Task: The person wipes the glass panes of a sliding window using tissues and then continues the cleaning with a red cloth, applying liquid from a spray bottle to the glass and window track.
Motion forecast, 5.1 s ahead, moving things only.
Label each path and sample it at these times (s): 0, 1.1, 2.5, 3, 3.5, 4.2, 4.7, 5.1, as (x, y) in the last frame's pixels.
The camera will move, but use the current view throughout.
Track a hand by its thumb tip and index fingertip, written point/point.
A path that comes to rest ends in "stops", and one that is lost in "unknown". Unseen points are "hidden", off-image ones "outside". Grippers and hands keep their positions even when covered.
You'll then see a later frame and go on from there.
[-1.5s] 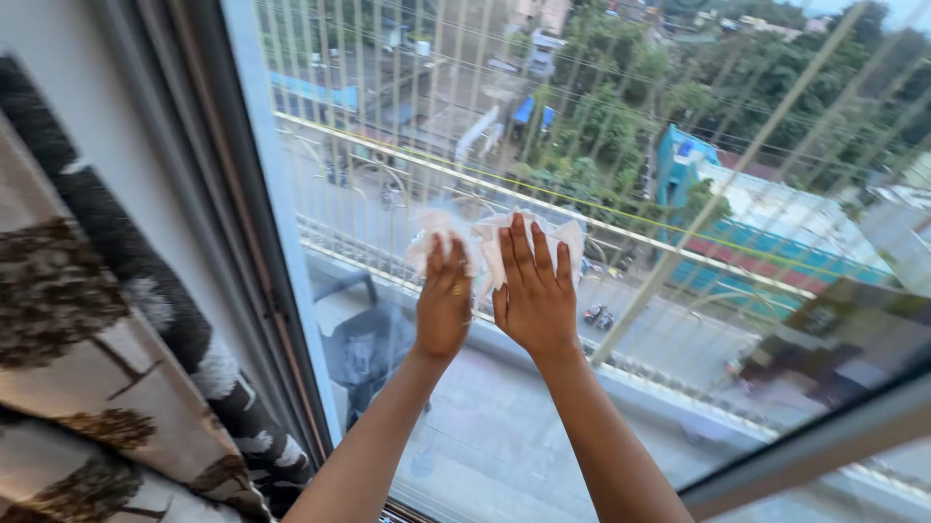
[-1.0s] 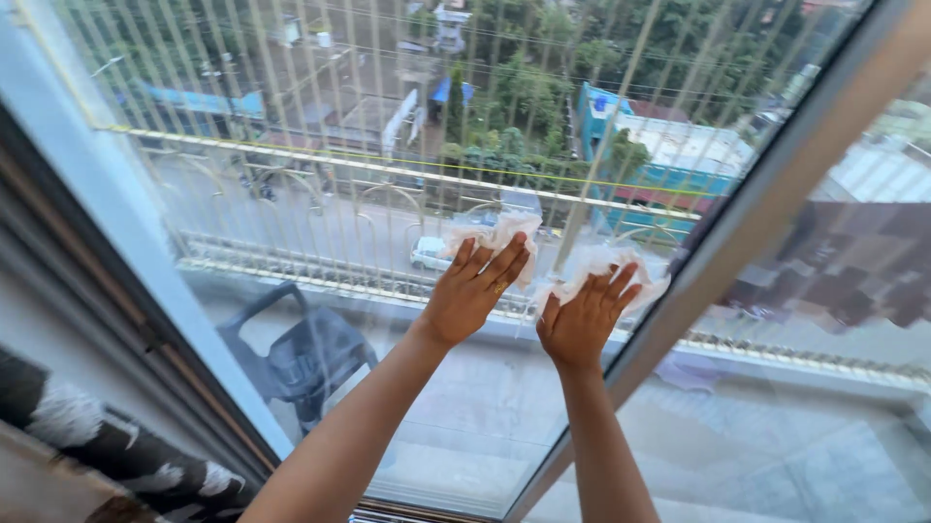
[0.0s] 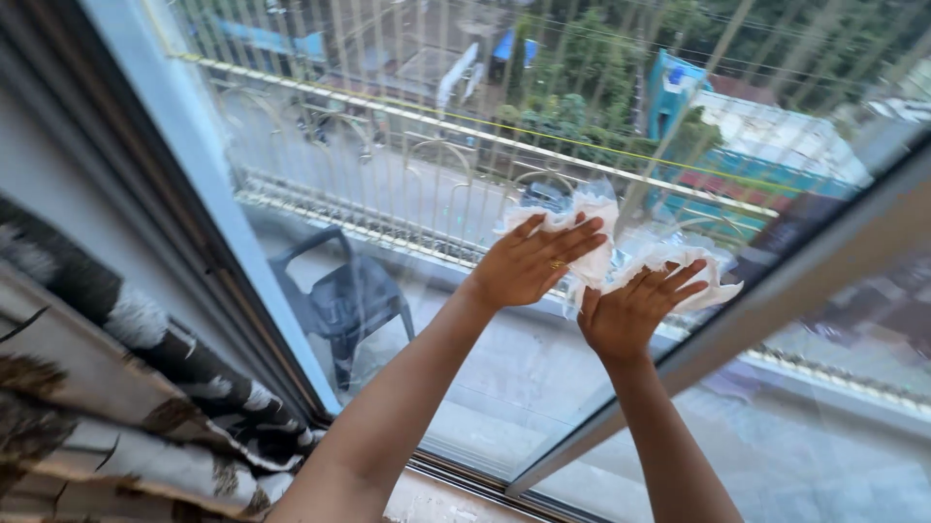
white tissue: (570, 232) (285, 167) (409, 243) (552, 276) (598, 285) (433, 222) (298, 191) (236, 188)
white tissue: (666, 276) (337, 143) (469, 237) (647, 319) (675, 312) (522, 240) (370, 187) (259, 173)
left hand: (564, 259)/(604, 235) (328, 194)/(300, 157) (444, 273)/(437, 253) (566, 306)/(593, 280) (607, 313)/(644, 291) (466, 249)/(457, 214) (344, 209)/(301, 178) (303, 201)/(264, 173)
right hand: (590, 284)/(664, 258) (329, 190)/(314, 136) (449, 261)/(444, 227) (594, 323)/(635, 307) (601, 323)/(644, 295) (478, 264)/(508, 231) (355, 219)/(357, 177) (293, 213)/(260, 170)

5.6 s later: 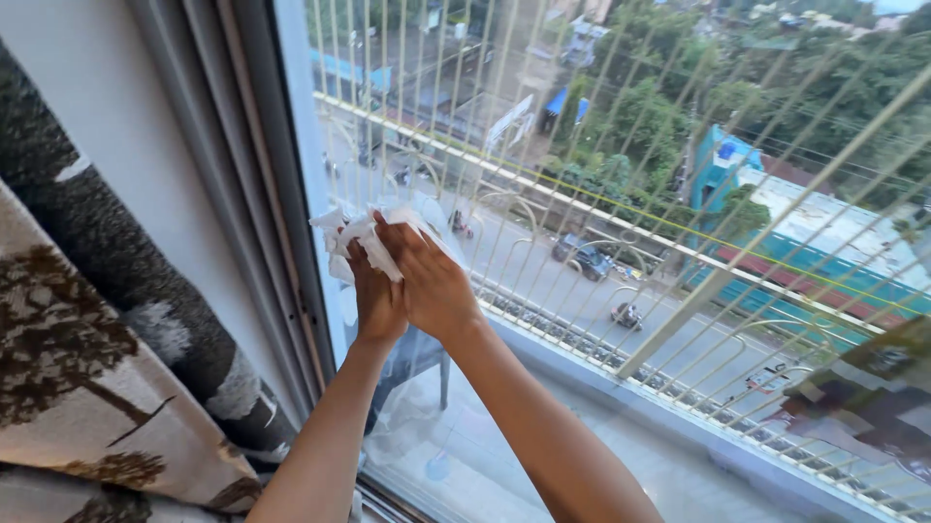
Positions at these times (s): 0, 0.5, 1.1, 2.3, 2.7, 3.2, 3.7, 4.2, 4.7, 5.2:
white tissue: (343, 250) (545, 264) (881, 367) (464, 119) (343, 177) (343, 183) (503, 140) (865, 180) outside outside
white tissue: (396, 235) (650, 304) outside (579, 100) (388, 134) (403, 152) (634, 99) outside outside outside
left hand: (407, 266)/(387, 226) (578, 315)/(580, 284) (893, 431)/outside (504, 164)/(485, 111) (388, 194)/(391, 173) (387, 201)/(351, 166) (550, 187)/(527, 118) (868, 266)/outside outside outside
right hand: (398, 279)/(388, 235) (602, 336)/(616, 291) (827, 409)/(911, 383) (518, 159)/(559, 78) (378, 194)/(373, 118) (414, 205)/(384, 147) (598, 165)/(615, 68) outside outside outside

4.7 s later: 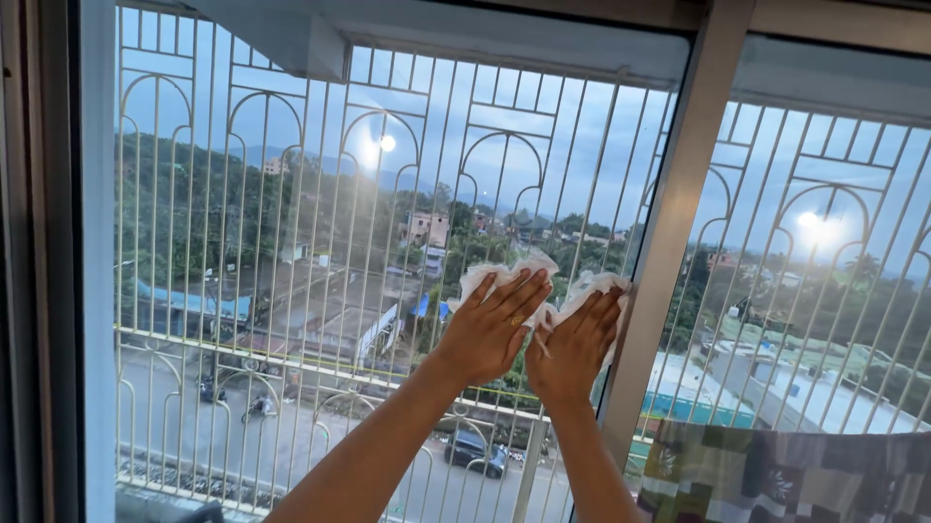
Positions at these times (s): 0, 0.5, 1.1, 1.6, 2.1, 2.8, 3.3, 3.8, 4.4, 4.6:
white tissue: (506, 285) (499, 223) (498, 104) (462, 68) (317, 21) (225, 24) (171, 20) (104, 28) (63, 99) (66, 166)
white tissue: (591, 301) (610, 232) (654, 91) (635, 73) (484, 35) (357, 14) outside outside (118, 41) (105, 104)
left hand: (524, 327)/(547, 285) (522, 269)/(542, 222) (524, 151)/(538, 94) (490, 114)/(500, 57) (353, 62)/(348, 1) (262, 58)/outside (219, 52)/outside (159, 62)/(133, 9) (126, 126)/(116, 91) (130, 193)/(113, 156)
right hand: (540, 325)/(600, 292) (554, 244)/(625, 216) (589, 110)/(662, 76) (574, 84)/(651, 54) (429, 54)/(488, 9) (302, 44)/outside (232, 41)/outside (153, 36)/outside (98, 101)/(82, 25) (92, 169)/(76, 93)

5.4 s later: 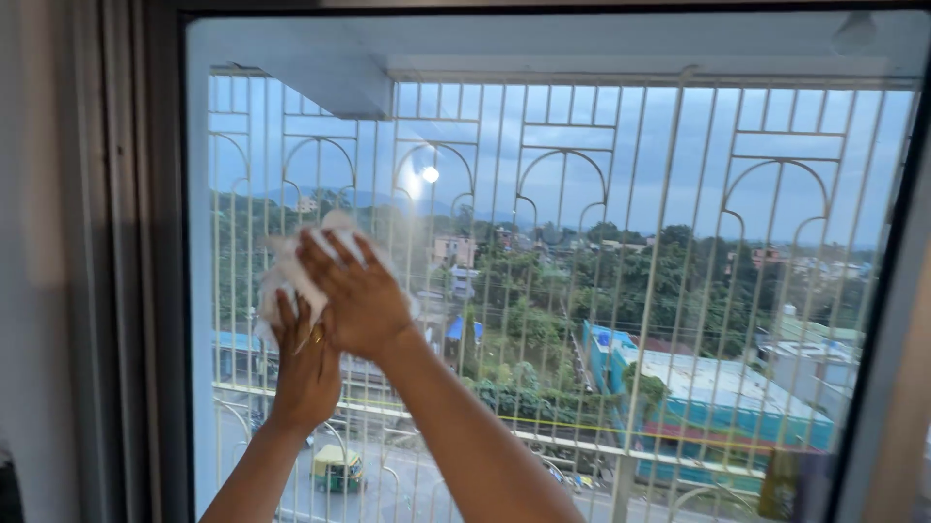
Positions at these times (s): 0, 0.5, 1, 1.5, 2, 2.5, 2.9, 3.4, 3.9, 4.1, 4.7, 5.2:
white tissue: (282, 302) (460, 257) (613, 311) (660, 369) (636, 362) (465, 288) (344, 283) (217, 293) (171, 341) (176, 354) (311, 304) (449, 277)
white tissue: (332, 261) (559, 229) (752, 309) (732, 407) (715, 406) (565, 313) (434, 287) (300, 276) (208, 298) (209, 303) (373, 270) (538, 265)
left hand: (326, 338)/(330, 304) (495, 301)/(490, 241) (635, 374)/(653, 313) (679, 432)/(709, 377) (647, 413)/(676, 365) (493, 328)/(498, 270) (383, 319)/(365, 265) (262, 331)/(242, 283) (202, 353)/(189, 321) (216, 351)/(195, 322) (355, 334)/(337, 289) (491, 329)/(472, 266)
right hand: (324, 306)/(303, 248) (536, 271)/(540, 205) (685, 332)/(751, 286) (682, 427)/(748, 409) (644, 408)/(698, 377) (502, 333)/(542, 280) (395, 324)/(410, 259) (268, 330)/(260, 268) (191, 358)/(181, 302) (212, 347)/(185, 303) (370, 314)/(357, 254) (518, 306)/(518, 247)

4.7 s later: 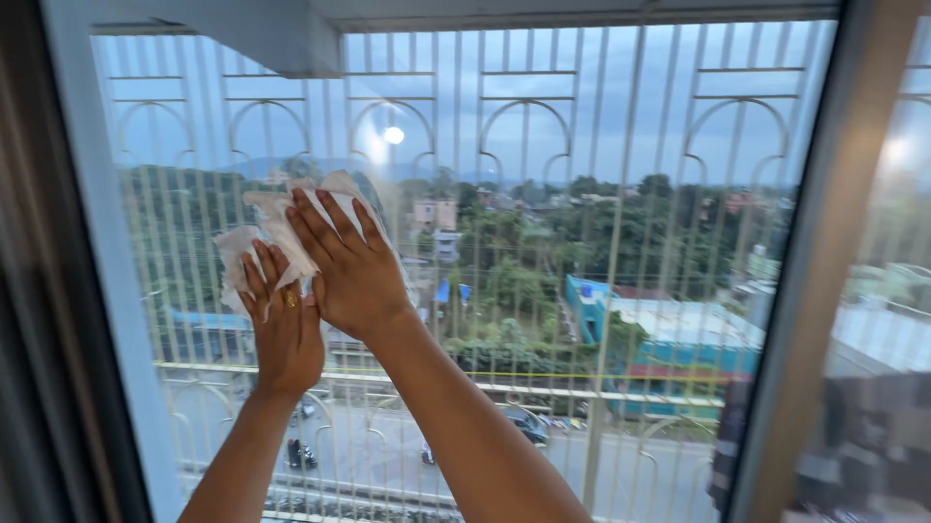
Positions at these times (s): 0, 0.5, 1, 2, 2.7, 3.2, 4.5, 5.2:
white tissue: (253, 267) (398, 226) (582, 244) (602, 410) (548, 467) (412, 391) outside (428, 520)
white tissue: (317, 225) (493, 206) (701, 255) (681, 424) (636, 493) (512, 408) (237, 495) (498, 504)
left hand: (307, 295)/(282, 249) (448, 279)/(423, 213) (623, 303)/(618, 232) (628, 467)/(639, 407) (562, 506)/(578, 466) (434, 432)/(445, 380) outside/(209, 509) outside/(467, 506)
right hand: (320, 273)/(296, 208) (474, 252)/(469, 188) (644, 284)/(693, 230) (633, 450)/(671, 408) (579, 511)/(620, 481) (457, 445)/(489, 382) outside/(214, 494) outside/(480, 502)

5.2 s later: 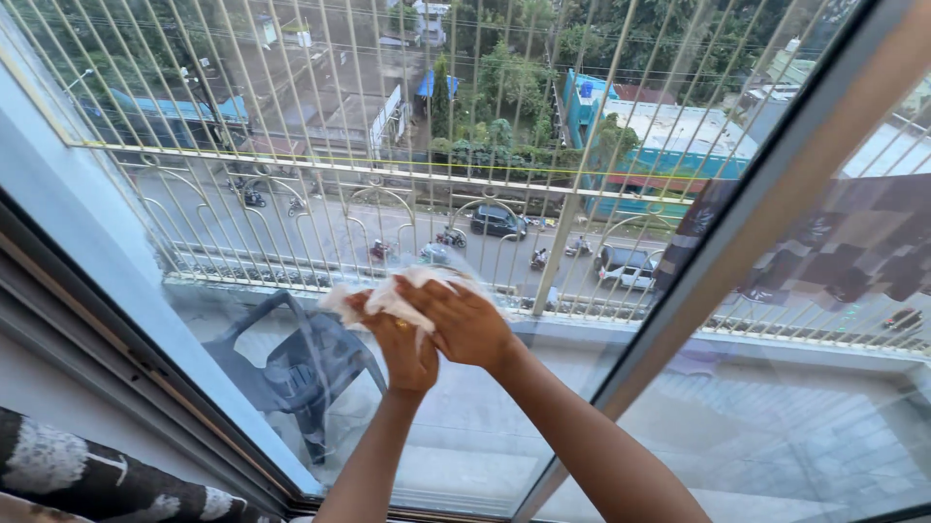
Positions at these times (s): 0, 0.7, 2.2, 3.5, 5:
white tissue: (354, 305) (522, 334) (218, 359) (491, 395) (227, 351)
white tissue: (419, 293) (586, 343) (249, 335) (534, 372) (294, 333)
left hand: (426, 329)/(391, 295) (553, 365)/(547, 324) (214, 359)/(243, 340) (506, 382)/(504, 370) (254, 341)/(243, 336)
right hand: (424, 327)/(401, 291) (542, 375)/(555, 338) (274, 365)/(234, 352) (525, 401)/(510, 388) (302, 371)/(274, 342)

